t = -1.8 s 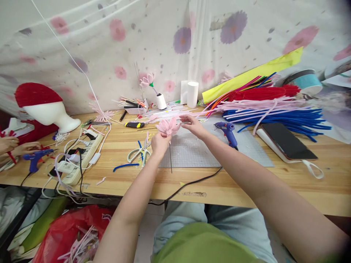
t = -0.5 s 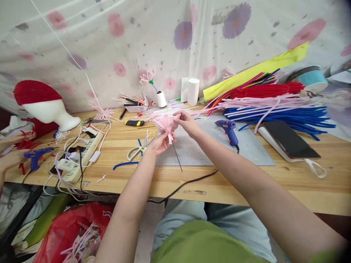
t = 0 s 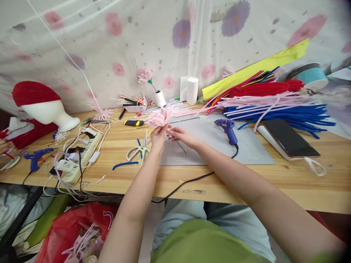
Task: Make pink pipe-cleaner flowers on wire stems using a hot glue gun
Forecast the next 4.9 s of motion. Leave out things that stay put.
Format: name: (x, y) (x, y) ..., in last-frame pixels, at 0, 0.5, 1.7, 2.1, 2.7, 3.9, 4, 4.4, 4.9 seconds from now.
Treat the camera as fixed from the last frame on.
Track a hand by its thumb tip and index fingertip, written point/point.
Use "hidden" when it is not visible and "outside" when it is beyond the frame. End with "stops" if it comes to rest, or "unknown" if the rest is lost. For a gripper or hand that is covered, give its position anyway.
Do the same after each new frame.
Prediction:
pink pipe-cleaner flower on bare wire stem: (160, 120) (163, 118) (153, 117) (159, 112) (160, 121) stops
left hand: (167, 124)/(169, 126) (167, 126)/(165, 128) (155, 123)/(152, 125) unknown
right hand: (168, 130)/(168, 133) (170, 132)/(169, 127) (182, 119)/(183, 123) (163, 123)/(171, 94) (174, 112)/(175, 117) (178, 118)/(177, 127) (175, 123)/(176, 131) (173, 122)/(175, 127) (171, 123)/(172, 134)

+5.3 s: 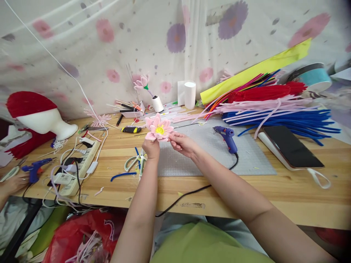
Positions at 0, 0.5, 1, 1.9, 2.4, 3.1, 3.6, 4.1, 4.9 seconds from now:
pink pipe-cleaner flower on bare wire stem: (160, 130) (157, 129) (158, 130) (157, 129) (149, 125) (158, 133) (150, 135) (153, 135) (146, 129)
right hand: (168, 136)/(169, 140) (162, 143)/(164, 148) (173, 130)/(175, 139) (165, 140)/(166, 146) (176, 133)/(178, 138) (169, 128)/(173, 132) (160, 125)/(166, 131) (162, 125)/(168, 132) (170, 122)/(170, 131)

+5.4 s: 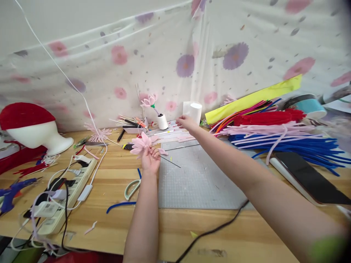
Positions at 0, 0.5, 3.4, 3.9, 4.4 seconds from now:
pink pipe-cleaner flower on bare wire stem: (144, 145) (143, 146) (157, 160) stops
pink flower with green base and purple stem: (150, 102) (150, 103) hidden (197, 164) (199, 166)
left hand: (148, 146)/(150, 149) (148, 148)/(148, 148) (154, 157)/(149, 161) (154, 155)/(153, 157) (156, 167)/(153, 166)
right hand: (176, 120)/(177, 122) (156, 113)/(155, 112) unknown

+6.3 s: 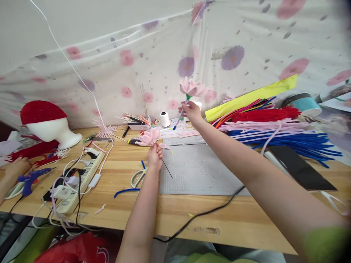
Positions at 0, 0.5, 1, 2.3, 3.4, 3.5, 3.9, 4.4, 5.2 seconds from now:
pink pipe-cleaner flower on bare wire stem: (151, 139) (149, 142) (149, 142) (154, 141) (127, 139) (125, 141) (123, 145) (155, 144) (157, 146)
pink flower with green base and purple stem: (190, 90) (176, 74) (162, 83) (157, 101) stops
white-handled scissors: (139, 177) (139, 177) (139, 177) (139, 177) (143, 176) (141, 175) (141, 171) (188, 161) (200, 153)
left hand: (157, 141)/(158, 145) (155, 144)/(155, 148) (154, 144)/(155, 148) (157, 146)/(159, 146) (132, 144)/(134, 142) (129, 145)/(131, 143) (128, 149)/(130, 146) (159, 150)/(160, 150) (158, 151)/(162, 152)
right hand: (182, 103)/(182, 103) (169, 84)/(170, 86) (162, 97)/(162, 96) (170, 144)/(170, 145) (145, 177)/(145, 172) (140, 181)/(142, 175) (149, 179)/(150, 163) (194, 160)/(193, 157) (201, 159)/(203, 153)

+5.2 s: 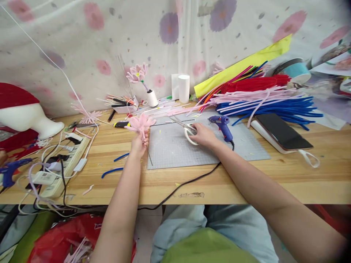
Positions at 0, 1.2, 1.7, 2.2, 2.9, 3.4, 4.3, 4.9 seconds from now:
pink pipe-cleaner flower on bare wire stem: (141, 125) (163, 123) (164, 122) (167, 123) (168, 122) (168, 122) stops
left hand: (144, 130)/(147, 131) (169, 135)/(171, 125) (168, 135)/(171, 125) (172, 136)/(174, 129) (173, 135)/(176, 128) (173, 135)/(176, 126) (167, 131)/(171, 131) (166, 131)/(168, 128)

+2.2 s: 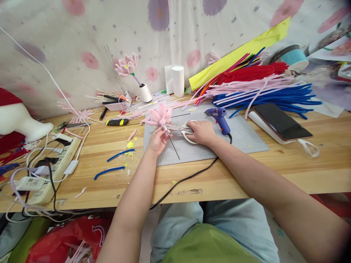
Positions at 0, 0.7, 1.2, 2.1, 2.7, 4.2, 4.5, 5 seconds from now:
left hand: (167, 132)/(169, 125) (168, 131)/(171, 124) (168, 131)/(170, 121) (162, 127)/(165, 127) (161, 127)/(163, 124) (168, 131)/(169, 125) stops

